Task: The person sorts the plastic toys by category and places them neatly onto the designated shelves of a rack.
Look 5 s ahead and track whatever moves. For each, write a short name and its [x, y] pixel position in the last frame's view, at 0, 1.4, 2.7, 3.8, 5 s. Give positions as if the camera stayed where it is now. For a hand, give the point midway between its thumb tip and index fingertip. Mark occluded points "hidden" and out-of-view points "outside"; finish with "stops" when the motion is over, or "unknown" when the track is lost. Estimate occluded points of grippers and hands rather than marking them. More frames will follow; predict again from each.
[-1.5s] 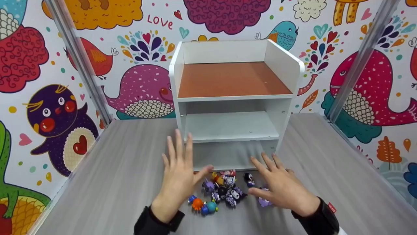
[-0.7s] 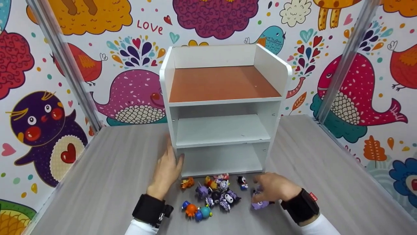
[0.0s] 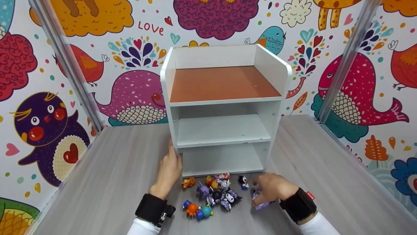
large purple bunny-eared figurine: [260, 199] [251, 186] [254, 167] [262, 122] [260, 83]
right hand: [255, 200] [246, 182] [249, 163] [261, 117] [258, 74]

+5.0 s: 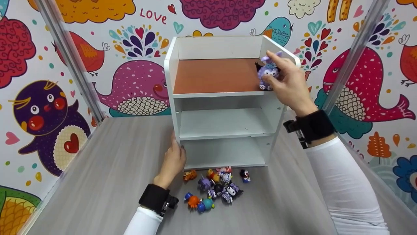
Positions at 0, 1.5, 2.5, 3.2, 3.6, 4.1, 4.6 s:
right hand: [265, 66] [265, 68] [271, 69] [269, 71] [289, 76] [293, 131] [250, 167]

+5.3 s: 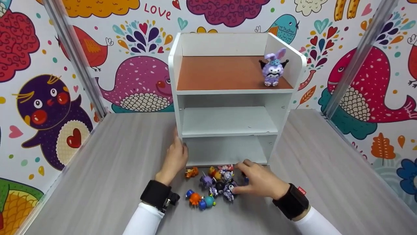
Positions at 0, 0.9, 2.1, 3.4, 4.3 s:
small black-eared figurine with purple bow: [230, 191] [232, 189] [232, 191] [233, 188] [234, 183]
right hand: [233, 183] [227, 191] [230, 197] [231, 194] [231, 188]

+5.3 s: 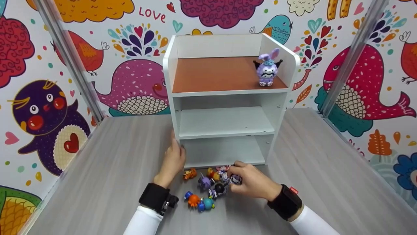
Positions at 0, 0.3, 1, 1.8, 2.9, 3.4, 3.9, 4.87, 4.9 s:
small black-eared figurine with purple bow: [235, 180] [235, 176] [234, 173] [232, 168] [247, 114] [247, 79] [243, 77] [240, 75] [240, 75]
right hand: [230, 185] [225, 180] [229, 178] [230, 173] [245, 117] [245, 80] [241, 76] [238, 73] [238, 73]

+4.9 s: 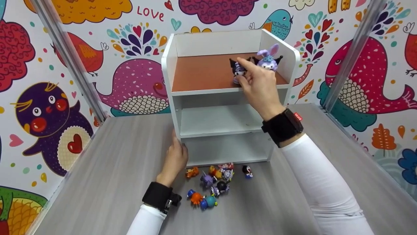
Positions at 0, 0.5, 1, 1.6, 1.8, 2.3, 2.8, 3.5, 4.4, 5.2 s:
small black-eared figurine with striped bow: [220, 188] [220, 188] [220, 188] [220, 188] [220, 188] [220, 188] [220, 188] [220, 188] [221, 181] [228, 165]
right hand: [238, 70] [237, 70] [237, 70] [242, 81] [243, 95] [235, 141] [217, 173] [223, 192] [223, 186] [224, 167]

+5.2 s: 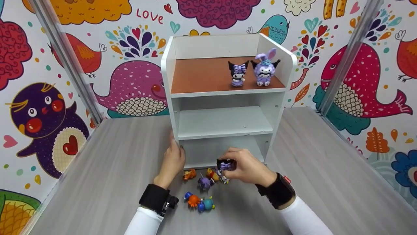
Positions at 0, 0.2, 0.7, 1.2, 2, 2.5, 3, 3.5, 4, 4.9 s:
small black-eared figurine with striped bow: [225, 167] [225, 160] [226, 150] [226, 104] [217, 70] [216, 73] stops
right hand: [221, 169] [222, 163] [223, 152] [224, 106] [216, 71] [215, 74] [214, 76] [213, 75] [214, 75] [227, 84]

